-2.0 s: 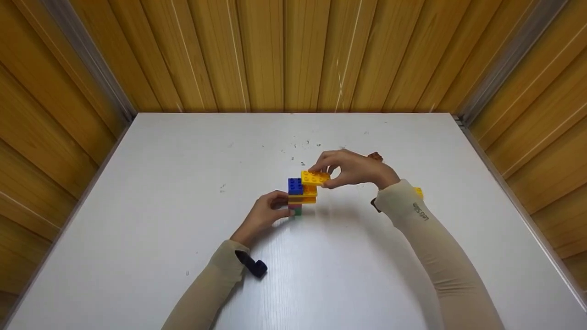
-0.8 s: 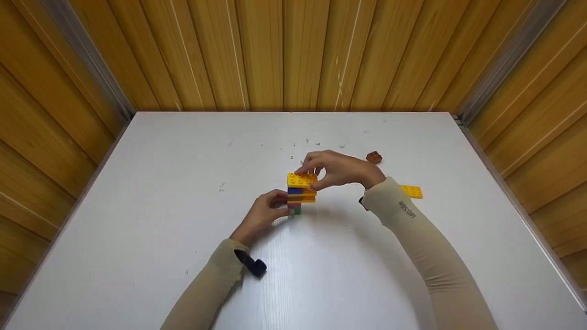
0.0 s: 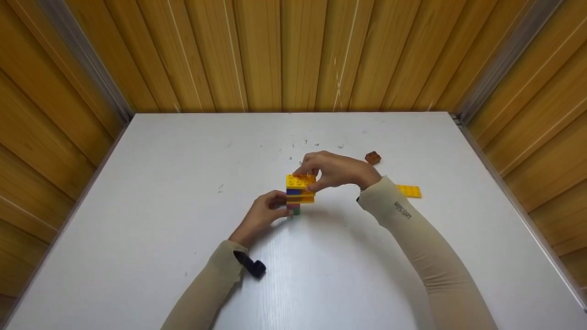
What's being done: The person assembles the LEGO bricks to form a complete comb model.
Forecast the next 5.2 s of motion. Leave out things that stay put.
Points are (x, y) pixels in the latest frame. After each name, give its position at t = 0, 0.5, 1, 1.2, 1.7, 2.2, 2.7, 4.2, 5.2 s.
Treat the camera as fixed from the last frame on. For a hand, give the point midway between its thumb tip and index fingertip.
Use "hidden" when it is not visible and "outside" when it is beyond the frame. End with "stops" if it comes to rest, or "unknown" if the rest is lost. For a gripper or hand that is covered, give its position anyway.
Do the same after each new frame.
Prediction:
right hand: (305, 187) (306, 188) (303, 187) (302, 186) (302, 187) (302, 187) (303, 187) (305, 185) (327, 169)

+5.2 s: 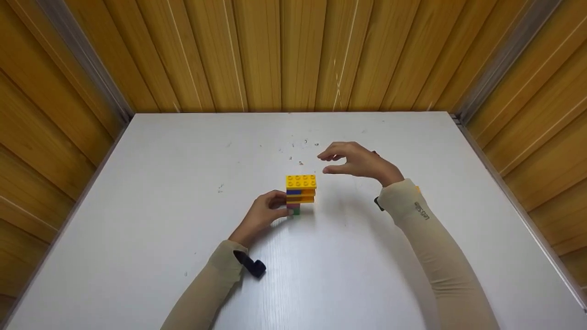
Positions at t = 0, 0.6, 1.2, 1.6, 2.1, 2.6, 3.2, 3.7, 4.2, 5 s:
brown 2x2 LEGO brick: (372, 158) (372, 158) (372, 158) (372, 158) (372, 158) (371, 159) (366, 163) (362, 167) (360, 169) (353, 171)
right hand: (326, 170) (348, 159) (362, 157) (371, 156) (378, 158) (376, 160) (370, 166) (366, 170) (364, 171) (358, 172)

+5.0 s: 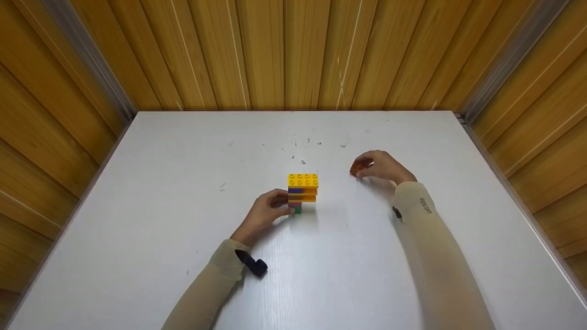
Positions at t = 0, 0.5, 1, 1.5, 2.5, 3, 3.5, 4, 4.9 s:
brown 2x2 LEGO brick: (357, 170) (349, 165) (341, 164) (334, 163) (316, 165) (311, 166) (303, 171) (298, 174) (296, 176)
right hand: (361, 172) (354, 168) (345, 168) (337, 168) (319, 170) (313, 171) (306, 175) (302, 178) (301, 181)

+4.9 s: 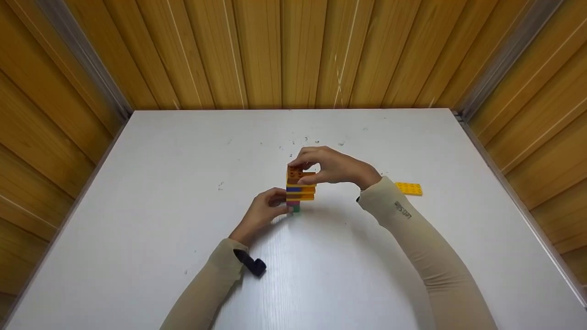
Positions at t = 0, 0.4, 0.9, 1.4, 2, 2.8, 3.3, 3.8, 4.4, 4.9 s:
right hand: (300, 180) (298, 180) (298, 180) (298, 180) (298, 179) (313, 178) (329, 177) (350, 177) (376, 176) (393, 181)

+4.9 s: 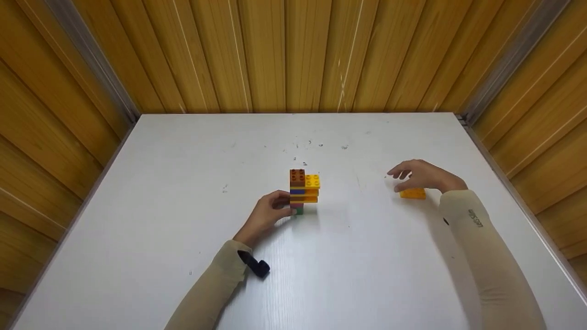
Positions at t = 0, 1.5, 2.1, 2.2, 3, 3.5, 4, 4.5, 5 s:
yellow 2x4 LEGO plate: (413, 192) (405, 188) (398, 189) (397, 189) (382, 184) (371, 177) (364, 170) (349, 167) (335, 166)
right hand: (397, 185) (403, 193) (395, 191) (393, 190) (381, 186) (369, 179) (360, 172) (347, 170) (332, 169)

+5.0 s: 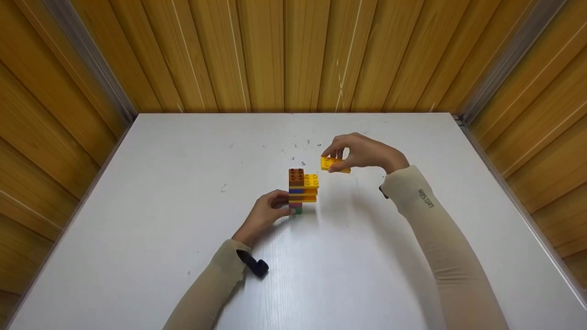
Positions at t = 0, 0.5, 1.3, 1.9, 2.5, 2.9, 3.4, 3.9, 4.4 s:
yellow 2x4 LEGO plate: (336, 165) (325, 164) (310, 169) (305, 172) (305, 171) (305, 172) stops
right hand: (331, 169) (320, 169) (305, 174) (300, 177) stops

